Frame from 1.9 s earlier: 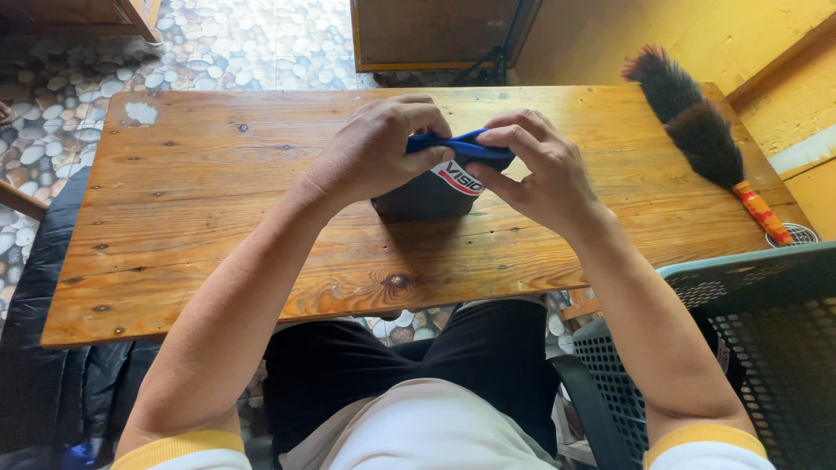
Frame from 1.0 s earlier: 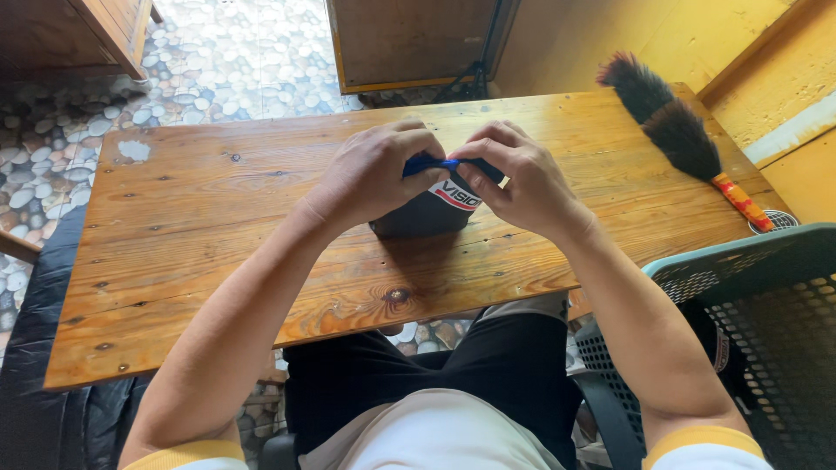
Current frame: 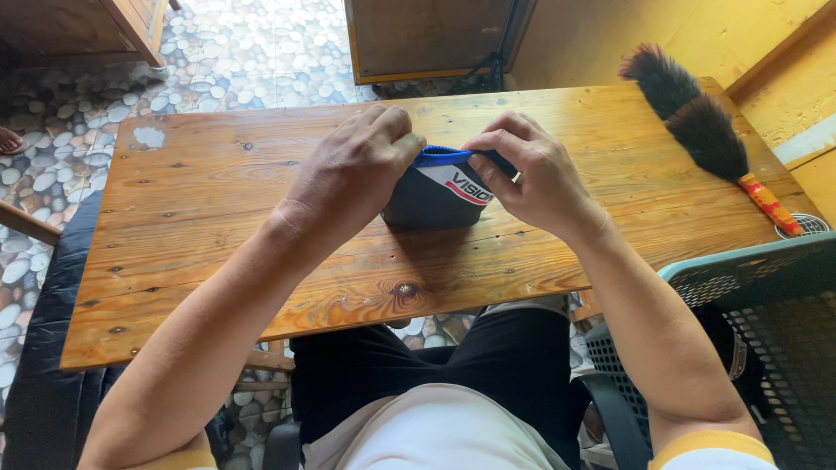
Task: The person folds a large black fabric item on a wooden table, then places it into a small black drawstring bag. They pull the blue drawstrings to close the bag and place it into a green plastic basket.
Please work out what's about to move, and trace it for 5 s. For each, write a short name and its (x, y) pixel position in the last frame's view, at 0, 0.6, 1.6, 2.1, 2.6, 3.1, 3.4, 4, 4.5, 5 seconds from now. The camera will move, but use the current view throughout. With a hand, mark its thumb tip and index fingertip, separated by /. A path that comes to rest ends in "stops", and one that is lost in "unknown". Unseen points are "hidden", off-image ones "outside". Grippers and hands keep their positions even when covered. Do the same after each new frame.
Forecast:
black VISION pouch with blue trim: (438, 189) (434, 190) (457, 191) (454, 204) (450, 214) (447, 212) (463, 155) (435, 202) (444, 190) (436, 193)
left hand: (399, 153)/(406, 158) (408, 148)/(431, 150) (460, 139)/(479, 141) (458, 159)/(485, 157) (461, 156)/(503, 150) (498, 145)/(500, 114) (430, 139)/(401, 120) (399, 156)/(375, 159) (405, 149)/(399, 167) (393, 145)/(389, 157)
right hand: (475, 157)/(467, 148) (474, 159)/(467, 149) (490, 170)/(510, 139) (491, 189)/(498, 167) (493, 186)/(508, 160) (494, 173)/(497, 153) (517, 137)/(525, 131) (472, 150)/(482, 145) (491, 141)/(494, 135) (501, 136)/(506, 146)

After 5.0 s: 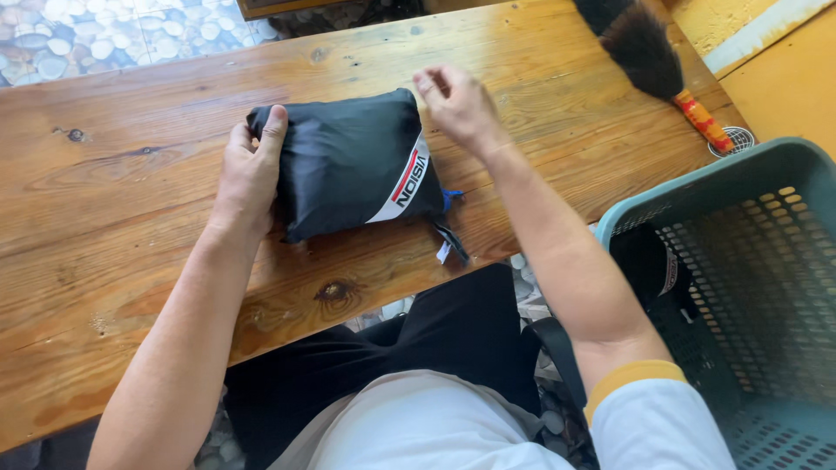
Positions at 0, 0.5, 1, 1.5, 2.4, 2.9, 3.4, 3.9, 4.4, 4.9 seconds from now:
black VISION pouch with blue trim: (353, 163) (349, 160) (320, 176) (331, 158) (402, 191) (413, 177) (421, 166) (406, 132) (549, 183) (761, 278)
feather duster with orange handle: (643, 52) (633, 46) (419, 150) (466, 161) (492, 168) (512, 122) (575, 56) (573, 90) stops
left hand: (281, 109)/(283, 123) (263, 104)/(283, 133) (206, 106)/(287, 117) (204, 98)/(265, 139) (368, 209)/(392, 180) (358, 227)/(392, 177) (358, 207)/(372, 149) (371, 149)/(350, 120) (487, 160)/(496, 186) (702, 286)/(675, 267)
right hand: (423, 75)/(431, 87) (670, 98)/(691, 89) (518, 213)/(520, 200) (524, 250)/(533, 242) (575, 241)/(569, 210) (571, 218)/(570, 191) (605, 124)/(620, 104) (489, 131)/(491, 90) (618, 152)/(602, 147) (790, 275)/(761, 242)

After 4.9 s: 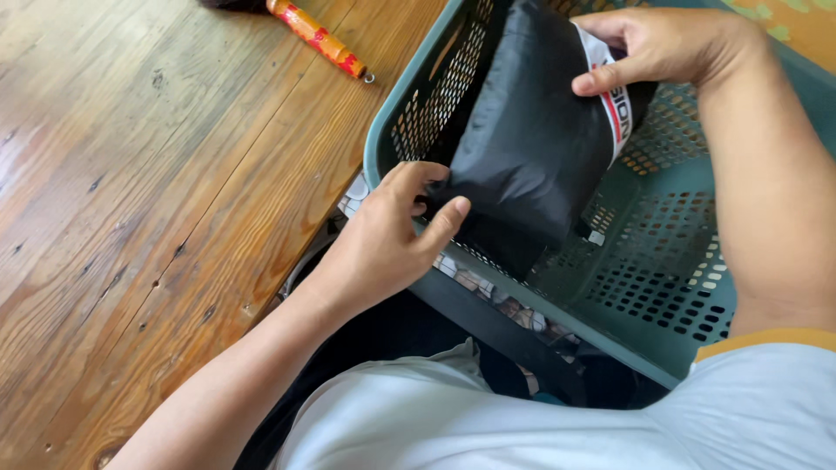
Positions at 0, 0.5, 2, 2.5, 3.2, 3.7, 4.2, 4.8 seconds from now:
black VISION pouch with blue trim: (542, 124) (584, 148) hidden hidden hidden hidden hidden hidden
left hand: (461, 203)/(446, 178) (473, 252)/(470, 244) outside outside outside outside outside outside
right hand: (579, 90)/(545, 58) (597, 132)/(606, 116) (433, 294)/(415, 275) unknown

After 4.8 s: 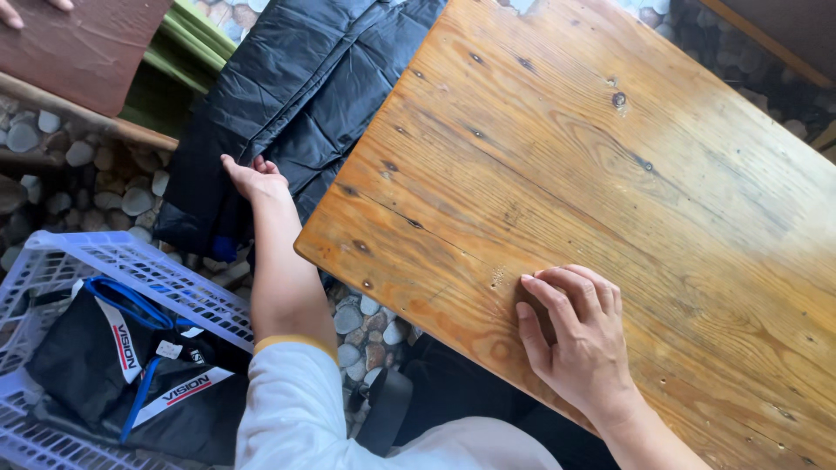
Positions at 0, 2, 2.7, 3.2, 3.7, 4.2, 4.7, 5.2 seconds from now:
long folded black rain garment: (294, 91) outside (786, 361) (833, 378) outside stops
left hand: (222, 155)/(245, 163) (737, 307)/(708, 270) (637, 302)/(644, 293) (646, 309)/(639, 307) (610, 319)/(610, 247) (578, 303)/(574, 239) (511, 186)/(487, 133) (492, 156)/(446, 111)
right hand: (523, 306)/(527, 281) (781, 353)/(753, 327) outside outside outside outside outside outside

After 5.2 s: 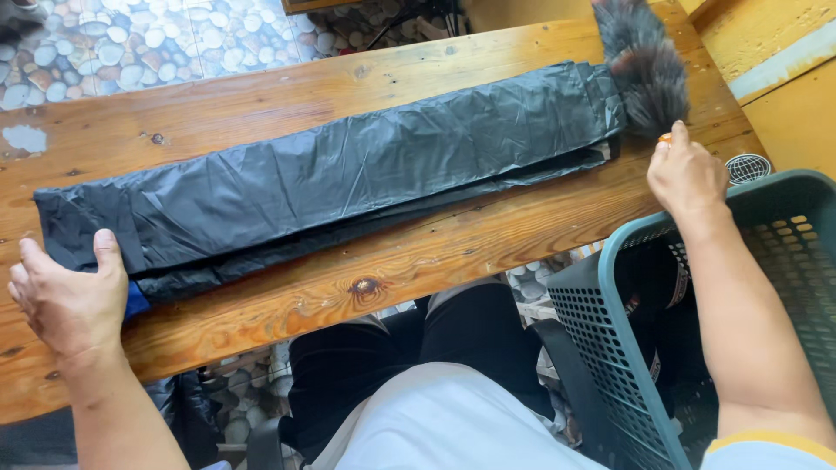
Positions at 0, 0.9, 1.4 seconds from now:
feather duster with orange handle: (649, 81) (666, 74) (666, 74)
long folded black rain garment: (346, 180) (358, 189) (426, 209)
left hand: (104, 236)/(30, 242) (85, 268)/(90, 264) (267, 377)/(240, 324)
right hand: (659, 143)/(676, 125) (499, 186)/(524, 128) (393, 372)/(361, 307)

